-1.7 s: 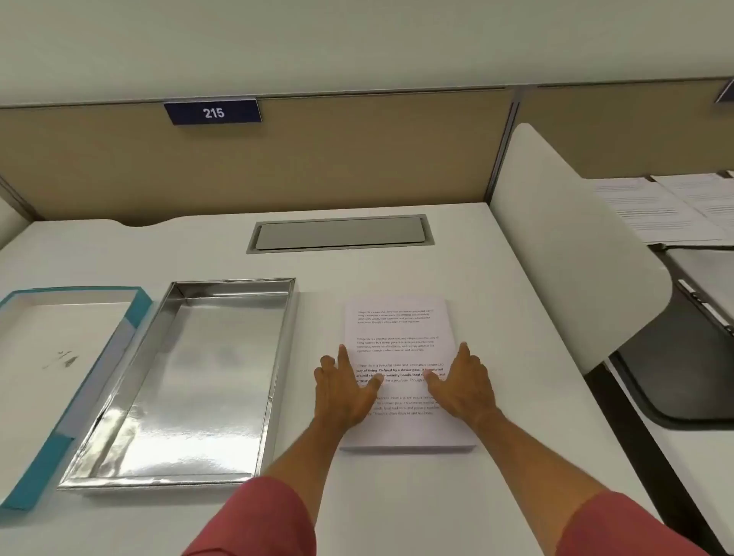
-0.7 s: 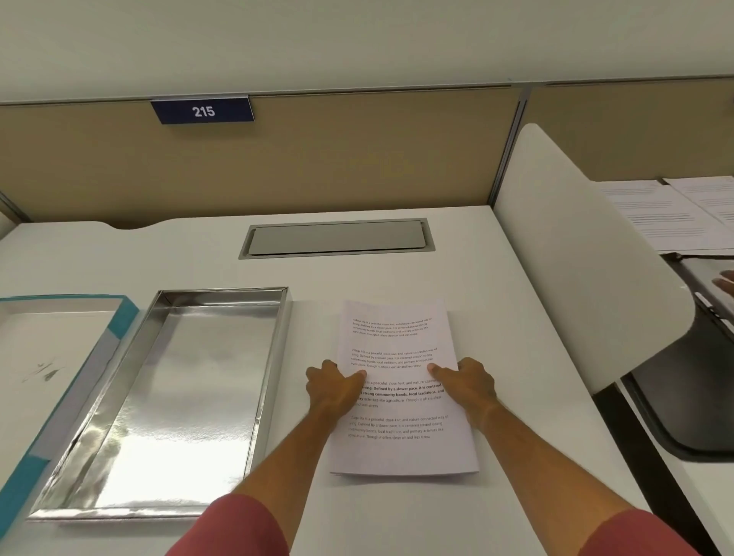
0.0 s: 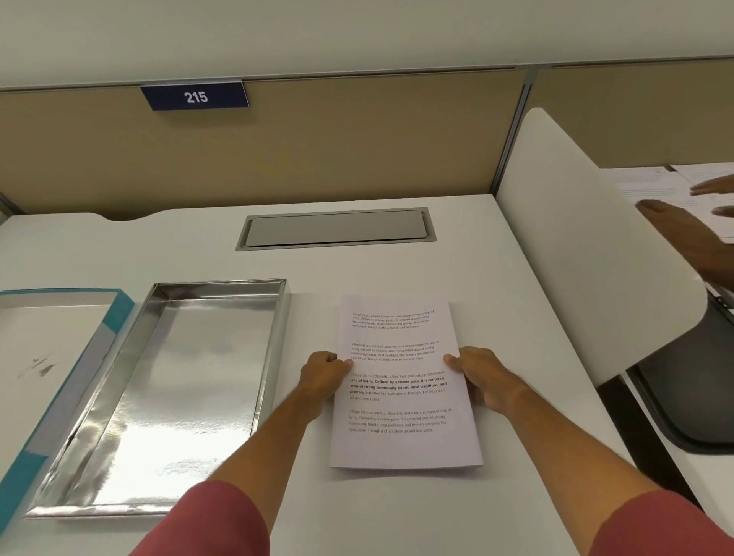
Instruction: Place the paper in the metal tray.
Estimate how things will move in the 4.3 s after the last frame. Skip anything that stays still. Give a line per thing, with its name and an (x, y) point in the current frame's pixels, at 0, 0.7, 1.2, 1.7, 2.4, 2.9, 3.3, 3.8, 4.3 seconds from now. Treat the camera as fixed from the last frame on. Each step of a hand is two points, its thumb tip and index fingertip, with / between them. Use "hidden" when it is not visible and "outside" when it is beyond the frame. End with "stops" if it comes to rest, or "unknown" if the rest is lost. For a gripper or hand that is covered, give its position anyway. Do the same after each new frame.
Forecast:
stack of printed paper: (400, 374) (399, 299) (403, 306) (403, 307) (379, 321) (270, 327) (190, 356) (178, 377) (184, 383)
left hand: (347, 362)/(343, 366) (337, 309)/(331, 303) (339, 310)/(335, 298) (338, 317)/(334, 308) (304, 323)/(302, 315) (194, 322)/(197, 316) (125, 343)/(123, 346) (132, 364)/(116, 371) (146, 364)/(126, 368)
right hand: (446, 360)/(443, 364) (457, 303)/(460, 293) (457, 308)/(458, 292) (460, 318)/(460, 307) (438, 303)/(436, 293) (330, 302)/(333, 299) (243, 334)/(253, 336) (229, 360)/(228, 364) (236, 364)/(232, 363)

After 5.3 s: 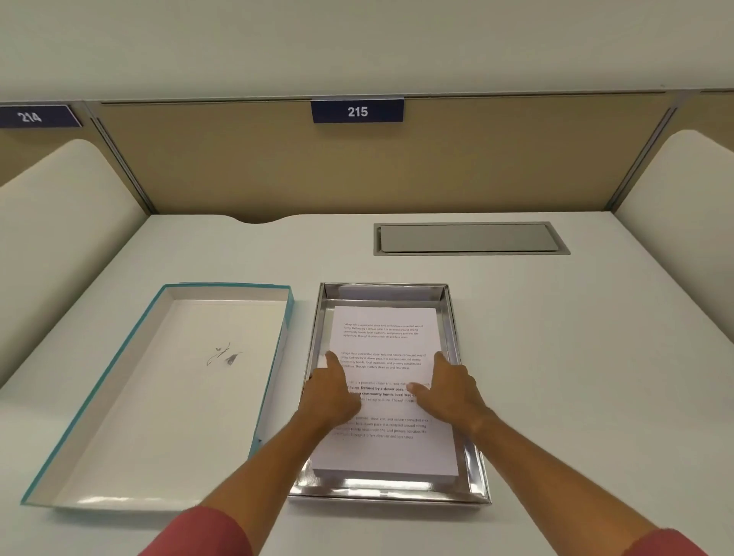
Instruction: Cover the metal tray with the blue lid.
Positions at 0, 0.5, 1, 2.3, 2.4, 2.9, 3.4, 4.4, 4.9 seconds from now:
blue box lid: (181, 383) (181, 383) (181, 383) (181, 383) (181, 383) (181, 383) (181, 383) (191, 382) (212, 315)
left hand: (360, 398)/(334, 354) (355, 478)/(338, 388) (350, 469)/(336, 389) (315, 327)/(346, 358) (323, 328)/(344, 356) (370, 381)/(332, 332) (334, 390)/(292, 338) (261, 389)/(261, 385) (223, 285)/(219, 273)
right hand: (406, 384)/(428, 364) (419, 482)/(420, 387) (419, 473)/(420, 384) (440, 336)/(430, 364) (434, 341)/(426, 365) (386, 376)/(413, 327) (344, 388)/(369, 325) (300, 381)/(340, 329) (290, 343)/(327, 300)

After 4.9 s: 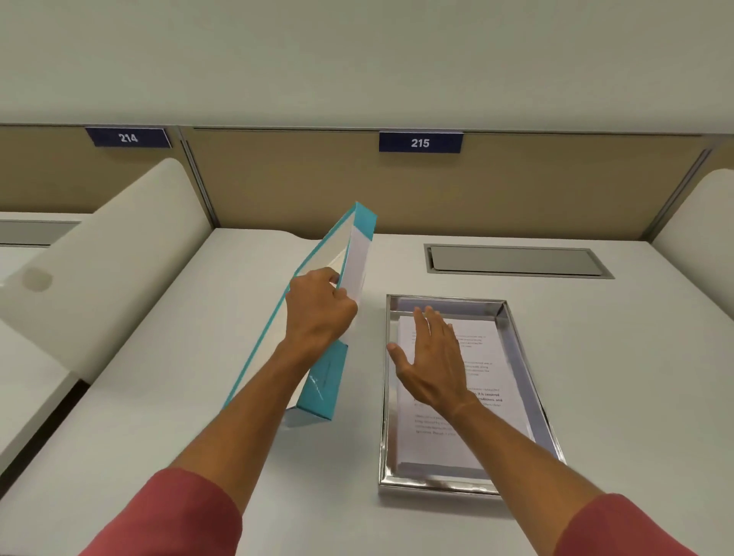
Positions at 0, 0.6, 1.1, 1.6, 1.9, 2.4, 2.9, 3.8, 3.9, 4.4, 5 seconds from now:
blue box lid: (304, 315) (366, 241) (417, 288) (483, 346) (476, 365) (463, 378) (467, 368) (467, 371) (464, 373) (461, 378) (461, 379)
left hand: (345, 284)/(337, 274) (285, 197)/(296, 194) (330, 286)/(330, 269) (402, 328)/(399, 332) (400, 346)/(397, 348) (394, 362)/(385, 364) (393, 350)/(388, 349) (394, 348)/(387, 351) (392, 349)/(385, 352) (389, 358)/(380, 358) (389, 362)/(382, 364)
right hand: (389, 340)/(416, 305) (431, 280)/(420, 286) (495, 295)/(488, 299) (560, 329)/(560, 351) (549, 349)/(548, 368) (532, 365)/(536, 382) (537, 353)/(542, 370) (534, 355)/(542, 369) (531, 356)/(540, 370) (526, 364)/(537, 369) (524, 368)/(535, 374)

